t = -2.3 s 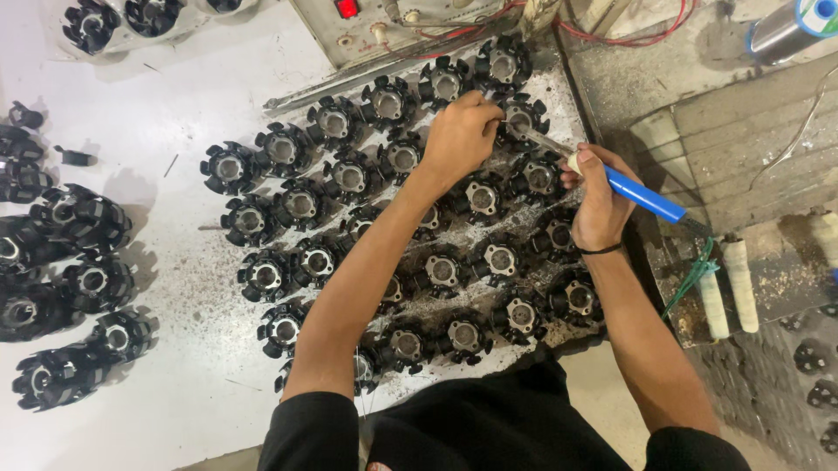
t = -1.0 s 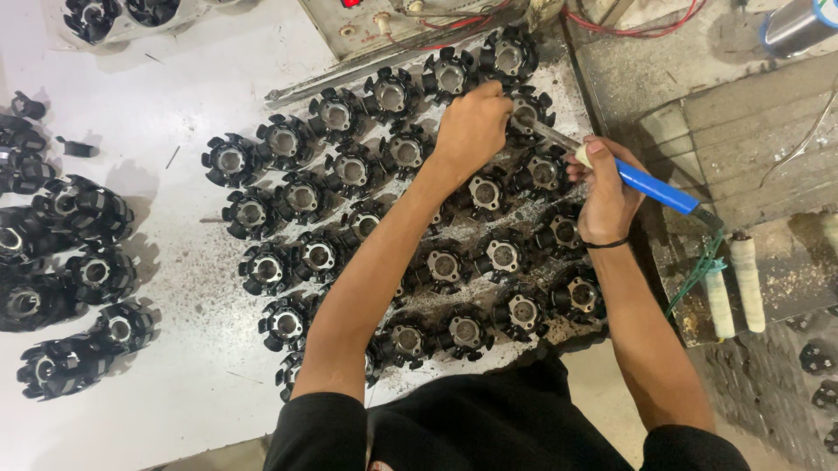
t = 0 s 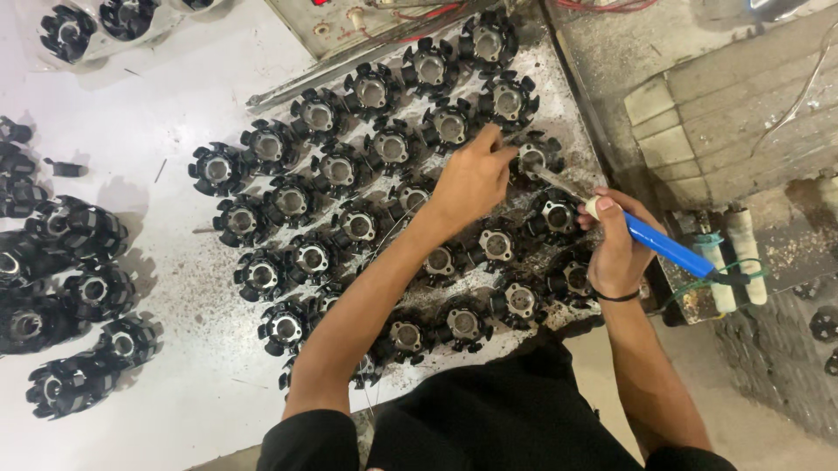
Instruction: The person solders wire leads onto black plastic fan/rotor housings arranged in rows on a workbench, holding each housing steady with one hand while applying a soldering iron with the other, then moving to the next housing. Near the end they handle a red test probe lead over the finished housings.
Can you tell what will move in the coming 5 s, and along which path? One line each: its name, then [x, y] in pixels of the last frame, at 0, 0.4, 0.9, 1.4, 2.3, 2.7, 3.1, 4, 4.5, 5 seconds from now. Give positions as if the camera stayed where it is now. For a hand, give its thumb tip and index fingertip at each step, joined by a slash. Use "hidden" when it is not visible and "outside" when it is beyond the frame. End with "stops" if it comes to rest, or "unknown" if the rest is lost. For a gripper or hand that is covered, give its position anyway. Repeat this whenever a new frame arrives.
blue-handled soldering iron: [628, 224] [629, 223] [625, 224] [631, 221] [663, 302] [648, 301] [651, 299] [654, 296] [719, 336] [680, 377]
thin solder wire: [389, 238] [391, 240] [386, 250] [385, 257] [399, 263] [399, 263] [402, 269] [405, 271] [411, 287] [411, 289]
left hand: [506, 167]/[513, 156] [508, 162]/[511, 158] [507, 162]/[517, 157] [508, 168]/[511, 164] [536, 233]/[538, 219] [527, 229]/[537, 222] [530, 233]/[537, 228] [525, 232]/[540, 218] [540, 276]/[551, 256] [548, 295]/[561, 280]
right hand: [608, 200]/[600, 191] [608, 198]/[602, 191] [606, 199]/[598, 193] [613, 197]/[605, 192] [650, 283]/[642, 271] [634, 281]/[627, 269] [635, 279]/[627, 268] [639, 278]/[633, 267] [705, 316]/[701, 305] [662, 357]/[656, 347]

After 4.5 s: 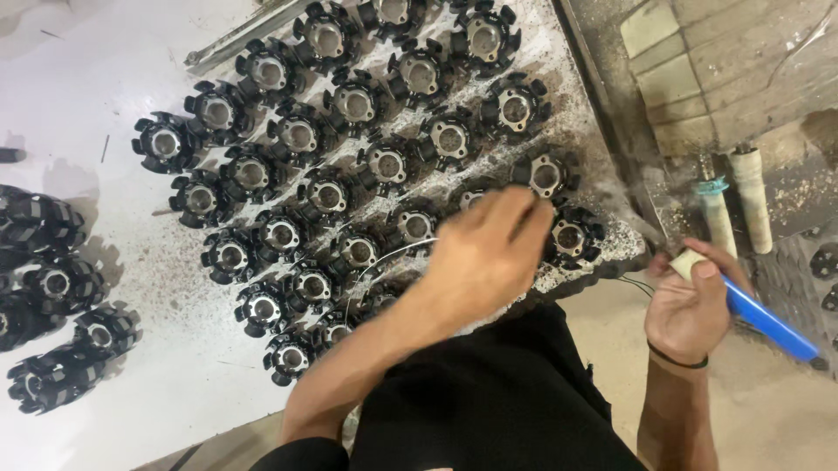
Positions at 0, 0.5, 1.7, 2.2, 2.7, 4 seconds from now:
blue-handled soldering iron: [717, 285] [676, 328] [681, 313] [687, 314] outside hidden
thin solder wire: [386, 258] [391, 258] [391, 274] [392, 281] hidden [246, 350]
left hand: [525, 237]/[536, 215] [537, 254]/[550, 238] [539, 255]/[548, 242] [544, 253]/[554, 239] [337, 260]/[329, 257] [256, 418]/[255, 411]
right hand: [704, 265]/[700, 254] [657, 309]/[652, 299] [667, 295]/[659, 287] [675, 300]/[667, 293] outside [193, 320]/[199, 315]

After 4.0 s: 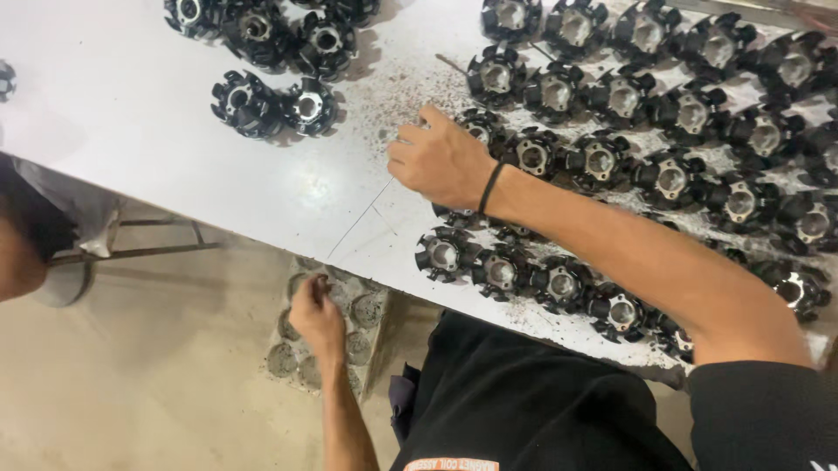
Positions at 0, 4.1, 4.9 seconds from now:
thin solder wire: [359, 220] [379, 163] [379, 163]
test probe with red lead: hidden [779, 410] [807, 340]
left hand: [324, 278]/[324, 271] [356, 203]/[329, 183] [351, 208]/[325, 189]
right hand: [407, 167]/[413, 167] [767, 384]/[781, 381] [795, 314]/[811, 316]

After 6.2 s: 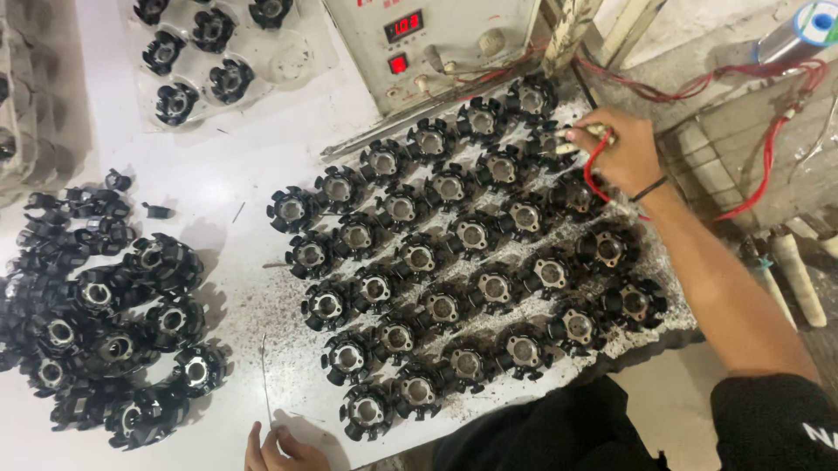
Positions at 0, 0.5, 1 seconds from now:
test probe with red lead: [592, 136] [569, 89] [515, 107]
right hand: [572, 135]/[581, 126] [544, 83]/[556, 75] [493, 106]/[501, 97]

